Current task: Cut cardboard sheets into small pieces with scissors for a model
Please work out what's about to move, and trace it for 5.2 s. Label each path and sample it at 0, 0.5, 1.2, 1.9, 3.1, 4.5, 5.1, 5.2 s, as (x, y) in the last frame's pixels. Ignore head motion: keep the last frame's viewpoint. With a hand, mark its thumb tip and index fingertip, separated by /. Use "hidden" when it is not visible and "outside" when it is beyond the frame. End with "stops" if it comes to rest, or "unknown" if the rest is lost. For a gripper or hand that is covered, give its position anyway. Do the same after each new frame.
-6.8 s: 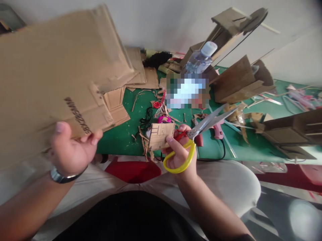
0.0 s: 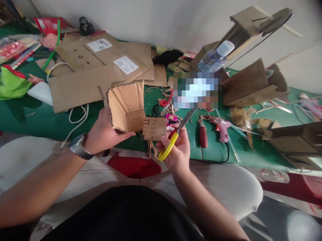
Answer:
scissors with yellow and red handles: (178, 131) (184, 128) (160, 133) (155, 132) (156, 138) (154, 135) (155, 136) (148, 134)
small square cardboard piece: (154, 129) (157, 129) (142, 132) (141, 132) (141, 132) (119, 125) stops
folded three-sided cardboard box: (126, 107) (139, 114) (139, 120) (137, 119) hidden (122, 113) (102, 104) (103, 105)
left hand: (133, 131)/(134, 113) (133, 134)/(134, 107) (131, 139)/(137, 126) (132, 138)/(137, 122) unknown
right hand: (160, 136)/(173, 129) (165, 134)/(178, 129) (146, 142)/(157, 132) (145, 143)/(153, 130) (142, 143)/(152, 138) (143, 146)/(151, 136) (142, 144)/(150, 136) (137, 143)/(144, 135)

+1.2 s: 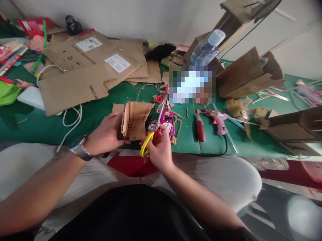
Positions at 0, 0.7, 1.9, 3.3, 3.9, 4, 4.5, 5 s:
scissors with yellow and red handles: (156, 130) (151, 130) (152, 136) (150, 133) (151, 134) (144, 132) (155, 121) (152, 131)
small square cardboard piece: (137, 131) (136, 130) (134, 131) (112, 125) stops
folded three-sided cardboard box: (135, 118) (133, 118) hidden (117, 113) (95, 105) (96, 106) (71, 100) (109, 112)
right hand: (142, 140)/(153, 129) (142, 141)/(149, 128) (138, 142)/(149, 136) (139, 144)/(148, 134) (138, 142)/(146, 134) (133, 142)/(140, 133) (144, 125)/(153, 121) (141, 135)/(149, 130)

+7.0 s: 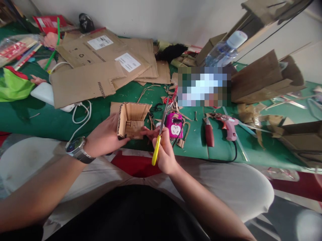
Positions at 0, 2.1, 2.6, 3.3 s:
scissors with yellow and red handles: (160, 134) hidden (167, 117) (152, 129)
small square cardboard piece: (134, 129) (133, 117) stops

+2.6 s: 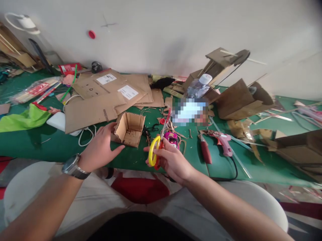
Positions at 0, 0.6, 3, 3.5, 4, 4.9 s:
scissors with yellow and red handles: (162, 137) (150, 149) (184, 151) (208, 144) (206, 144) (198, 147)
small square cardboard piece: (132, 138) (132, 138) (132, 138) (132, 138) (131, 136) (162, 163)
left hand: (121, 143)/(119, 125) (138, 157)/(137, 167) (161, 181)/(156, 184) (145, 157)/(144, 153) (137, 146)/(139, 138) (152, 174)/(163, 164)
right hand: (151, 149)/(155, 140) (144, 173)/(149, 142) (220, 171)/(199, 144) (206, 148)/(213, 156) (202, 151)/(201, 147) (194, 146)/(196, 149)

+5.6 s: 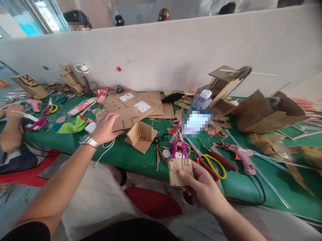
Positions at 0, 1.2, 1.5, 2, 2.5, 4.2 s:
large cardboard sheet printed 58X285MM: (117, 120) (190, 114) (219, 111) (188, 120) (178, 123) (153, 134)
small square cardboard piece: (181, 172) (246, 155) (264, 151) (233, 150) (217, 152) (166, 169)
folded three-sided cardboard box: (141, 137) (141, 137) (141, 136) (135, 98) (141, 102) (141, 102)
left hand: (122, 129)/(121, 118) (137, 142)/(135, 141) (134, 132)/(129, 134) (130, 95)/(125, 104) (134, 113)/(133, 116) (156, 167)/(164, 173)

